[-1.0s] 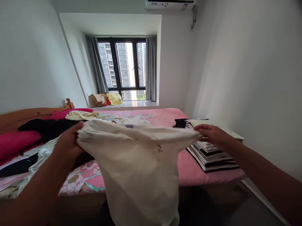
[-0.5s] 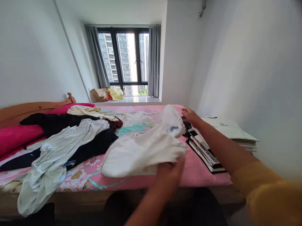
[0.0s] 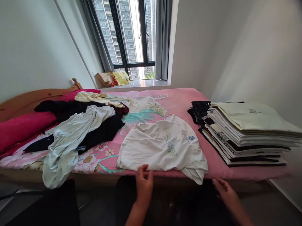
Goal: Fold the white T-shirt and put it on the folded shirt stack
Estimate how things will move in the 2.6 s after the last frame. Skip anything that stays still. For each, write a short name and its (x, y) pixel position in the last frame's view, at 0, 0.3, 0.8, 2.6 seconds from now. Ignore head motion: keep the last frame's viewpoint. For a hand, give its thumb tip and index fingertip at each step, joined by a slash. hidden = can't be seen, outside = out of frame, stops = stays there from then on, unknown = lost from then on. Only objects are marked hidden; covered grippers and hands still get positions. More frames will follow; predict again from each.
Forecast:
white printed T-shirt: (163, 148) (162, 149) (168, 152) (200, 166)
left hand: (151, 171)/(149, 168) (120, 166)/(117, 165) (132, 167)/(133, 164) (151, 147)/(152, 148)
right hand: (212, 180)/(213, 180) (199, 174)/(199, 177) (201, 174)/(201, 171) outside/(294, 223)

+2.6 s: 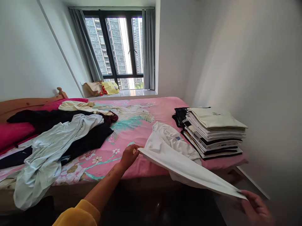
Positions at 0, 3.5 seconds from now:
white printed T-shirt: (177, 159) (143, 139)
left hand: (137, 149)/(138, 150) (151, 165)/(155, 171)
right hand: (239, 195)/(239, 191) (151, 174)/(147, 175)

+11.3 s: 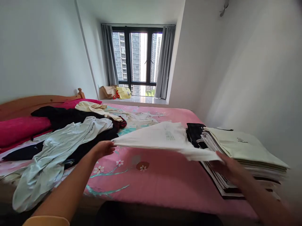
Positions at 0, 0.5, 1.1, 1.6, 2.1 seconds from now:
white printed T-shirt: (160, 138) (157, 156) (159, 161) stops
right hand: (215, 153)/(213, 154) (211, 184)/(208, 185) (211, 197)/(207, 202) (212, 188)/(209, 193) unknown

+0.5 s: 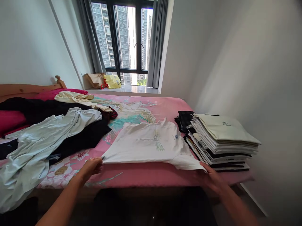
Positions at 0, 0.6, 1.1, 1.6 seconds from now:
left hand: (105, 157)/(104, 160) (119, 167)/(116, 161) (173, 170)/(178, 167) (170, 177)/(177, 170)
right hand: (197, 164)/(195, 165) (196, 174)/(194, 178) (198, 167)/(195, 171) unknown

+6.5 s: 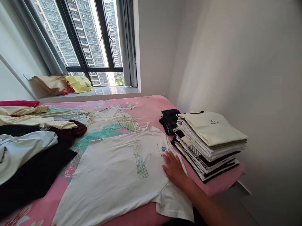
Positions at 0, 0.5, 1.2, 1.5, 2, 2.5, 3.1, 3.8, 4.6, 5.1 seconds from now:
right hand: (166, 165)/(166, 155) (167, 172)/(166, 161) (163, 169)/(161, 161) (149, 165)/(146, 157) (136, 147)/(136, 142) (144, 136)/(145, 131) (145, 136)/(144, 134) (135, 145)/(135, 139) (159, 153)/(162, 145) (163, 172)/(164, 161)

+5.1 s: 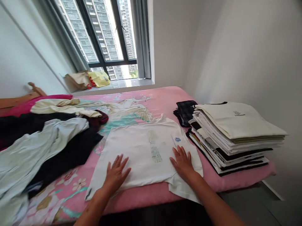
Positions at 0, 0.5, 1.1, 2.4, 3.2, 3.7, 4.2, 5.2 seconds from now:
white printed T-shirt: (144, 155) (144, 155) (146, 151) (147, 171) (145, 157) (146, 158) (147, 159) (145, 157)
left hand: (124, 170)/(123, 160) (93, 206)/(95, 192) (94, 196)/(99, 189) outside unknown
right hand: (176, 158)/(177, 149) (206, 194)/(207, 188) (199, 188)/(197, 186) outside (203, 158)/(204, 161) (202, 171)/(203, 170) (202, 171)/(202, 171) (185, 169)/(183, 160)

